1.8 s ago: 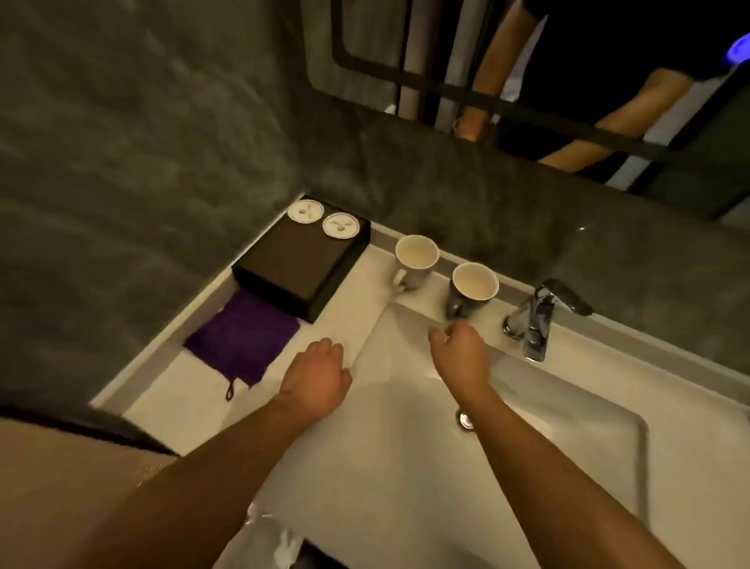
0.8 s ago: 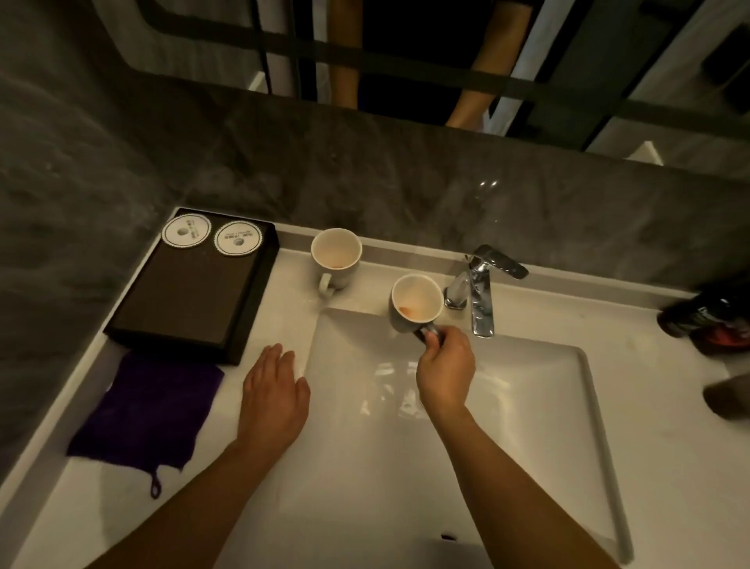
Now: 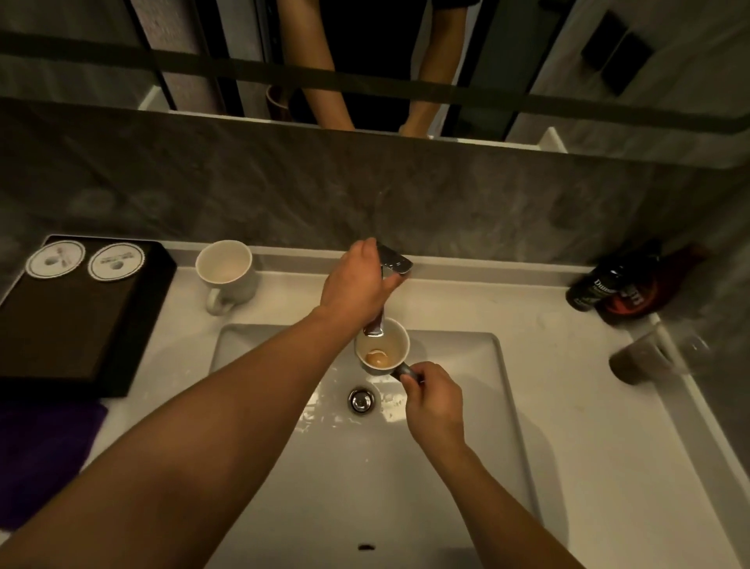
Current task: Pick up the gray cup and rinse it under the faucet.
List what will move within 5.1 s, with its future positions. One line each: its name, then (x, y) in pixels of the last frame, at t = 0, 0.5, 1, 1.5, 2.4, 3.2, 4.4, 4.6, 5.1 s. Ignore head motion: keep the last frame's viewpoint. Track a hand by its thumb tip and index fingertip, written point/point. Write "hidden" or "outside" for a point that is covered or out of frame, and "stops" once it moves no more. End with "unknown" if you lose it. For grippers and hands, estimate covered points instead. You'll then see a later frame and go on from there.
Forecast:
dark gray mug: (382, 347) (379, 357) (376, 360) (367, 364) (380, 378) (376, 378) (370, 375) (382, 369) (379, 375)
chrome faucet lever: (390, 258) (378, 248) stops
left hand: (407, 269)/(380, 248) (350, 308)/(333, 299) (392, 390)/(369, 339) (383, 393)/(359, 343) (379, 374)/(365, 358) (365, 342)/(376, 357) (368, 344)/(378, 362) (360, 332)/(376, 342) (373, 355)/(364, 334)
right hand: (407, 375)/(407, 377) (409, 384)/(410, 385) (413, 381)/(412, 380) (404, 383)/(404, 384) (405, 366)/(389, 368) (400, 349)/(399, 359) (400, 342)/(389, 362) (414, 349)/(398, 365) (407, 355)/(392, 393)

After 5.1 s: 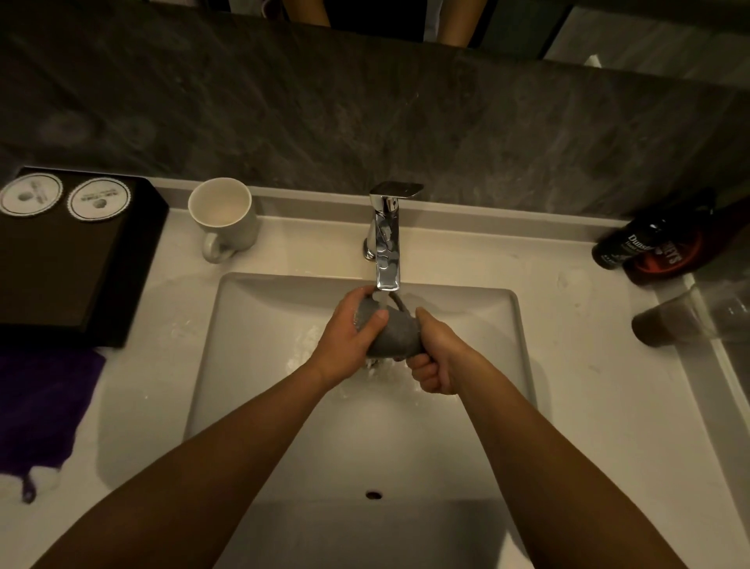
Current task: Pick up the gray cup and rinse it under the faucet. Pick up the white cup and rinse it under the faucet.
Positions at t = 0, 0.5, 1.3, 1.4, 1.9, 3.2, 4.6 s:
dark gray mug: (391, 331) (377, 332) (338, 303) (327, 291) (317, 236) (320, 230) (320, 230)
white mug: (224, 214) (224, 214) (224, 214) (224, 214) (224, 214) (225, 220) (384, 322)
left hand: (385, 310)/(376, 287) (362, 298)/(376, 311) (308, 306)/(313, 303) (298, 312)/(291, 298) (206, 331)/(179, 302) (199, 330)/(180, 300) (391, 354)/(380, 294)
right hand: (421, 310)/(404, 349) (421, 325)/(404, 316) (353, 320)/(355, 329) (341, 312)/(342, 318) (317, 250)/(317, 258) (241, 242)/(239, 257) (423, 344)/(418, 347)

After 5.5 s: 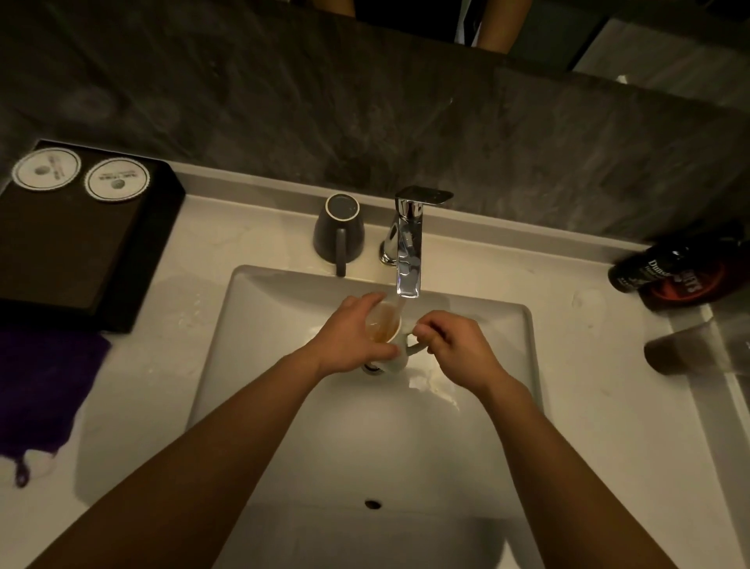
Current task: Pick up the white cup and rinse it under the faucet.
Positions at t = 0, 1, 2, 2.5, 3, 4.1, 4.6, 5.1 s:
white mug: (388, 334) (404, 331) (397, 333) (394, 335) (400, 334) (388, 342) (369, 338) (297, 284)
left hand: (398, 350)/(384, 292) (388, 315)/(376, 293) (387, 294)/(395, 305) (389, 300)/(397, 313) (375, 298)/(389, 304) (379, 307)/(380, 323) (351, 322)/(374, 338) (245, 312)/(250, 318)
right hand: (419, 327)/(416, 336) (440, 313)/(412, 343) (426, 302)/(418, 321) (423, 303)/(413, 322) (431, 310)/(408, 334) (433, 345)/(414, 339) (400, 353)/(398, 361) (315, 307)/(315, 313)

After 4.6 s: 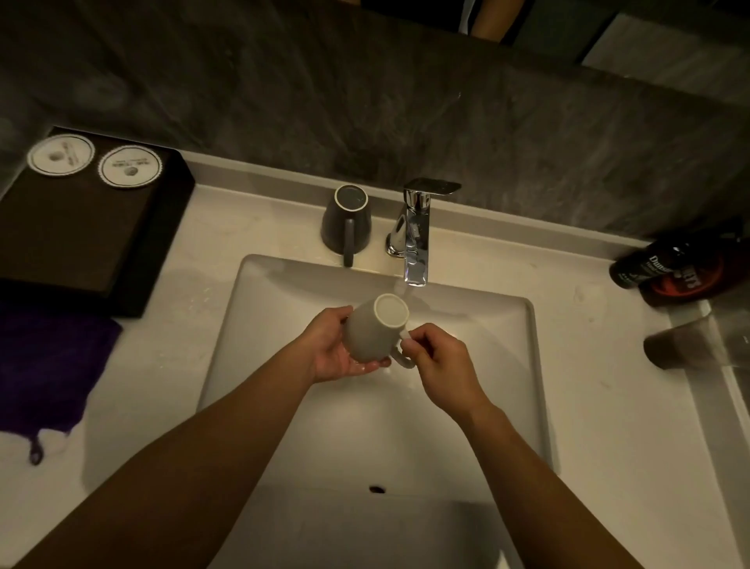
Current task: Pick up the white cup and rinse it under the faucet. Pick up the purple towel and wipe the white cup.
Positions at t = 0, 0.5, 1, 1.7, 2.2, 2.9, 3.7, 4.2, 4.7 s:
white mug: (375, 327) (307, 272) (270, 207) (276, 209) stops
purple towel: (49, 370) (49, 370) (49, 370) (49, 370) (49, 370) (49, 370) (80, 349) (162, 346) (306, 325)
left hand: (357, 312)/(380, 328) (254, 299)/(259, 305) (211, 311)/(194, 281) (213, 311)/(195, 281) (212, 311)/(194, 282) (170, 369)/(152, 337) (81, 444)/outside (64, 449)/outside (208, 316)/(199, 303)
right hand: (406, 341)/(404, 349) (325, 294)/(325, 300) (279, 224)/(281, 230) (296, 209)/(305, 212) (408, 235)/(445, 197) (257, 295)/(268, 247) outside (114, 384)/(104, 361) (294, 316)/(285, 320)

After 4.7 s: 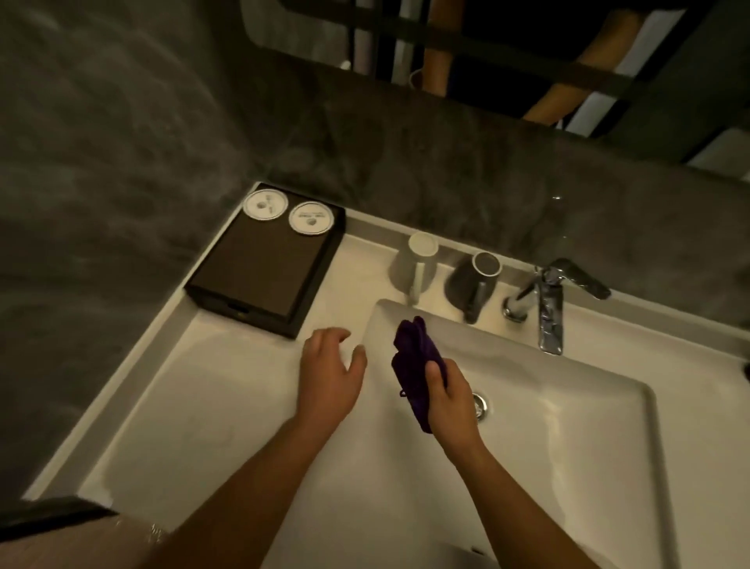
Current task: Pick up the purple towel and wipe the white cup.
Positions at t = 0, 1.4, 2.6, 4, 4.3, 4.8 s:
white mug: (414, 264) (420, 343) (433, 386) (381, 369) stops
purple towel: (417, 370) (444, 355) (493, 395) (439, 337) (430, 352) (426, 357)
left hand: (358, 349)/(349, 336) (426, 348)/(452, 374) (418, 376)/(435, 385) (365, 353)/(381, 346) (372, 370)/(385, 344) (378, 377)/(378, 342)
right hand: (432, 362)/(421, 364) (455, 334)/(457, 293) (502, 386)/(488, 350) (420, 350)/(447, 306) (415, 354)/(427, 339) (428, 348)/(418, 354)

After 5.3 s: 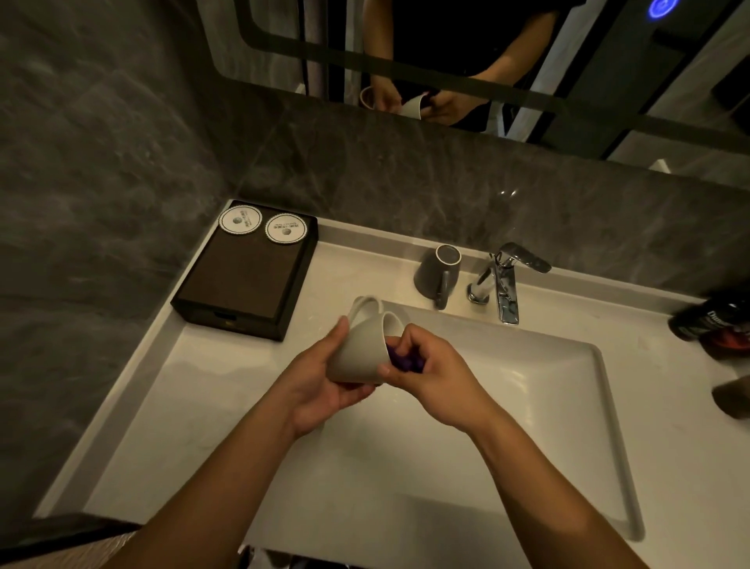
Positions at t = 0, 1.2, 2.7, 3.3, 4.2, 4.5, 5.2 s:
white mug: (364, 348) (382, 361) (373, 357) (390, 348) (400, 350) (394, 355) (384, 373)
purple towel: (407, 360) (427, 356) (420, 353) (438, 345) (440, 343) (436, 340) (426, 346)
left hand: (352, 320)/(368, 335) (374, 335)/(374, 339) (360, 322)/(378, 354) (392, 356)/(371, 304) (374, 335)/(389, 315) (397, 341)/(372, 314) (400, 366)/(395, 345)
right hand: (381, 369)/(405, 363) (409, 356)/(428, 361) (400, 357)/(421, 359) (420, 330)/(422, 328) (418, 331)/(439, 337) (414, 332)/(434, 336) (403, 346)/(423, 346)

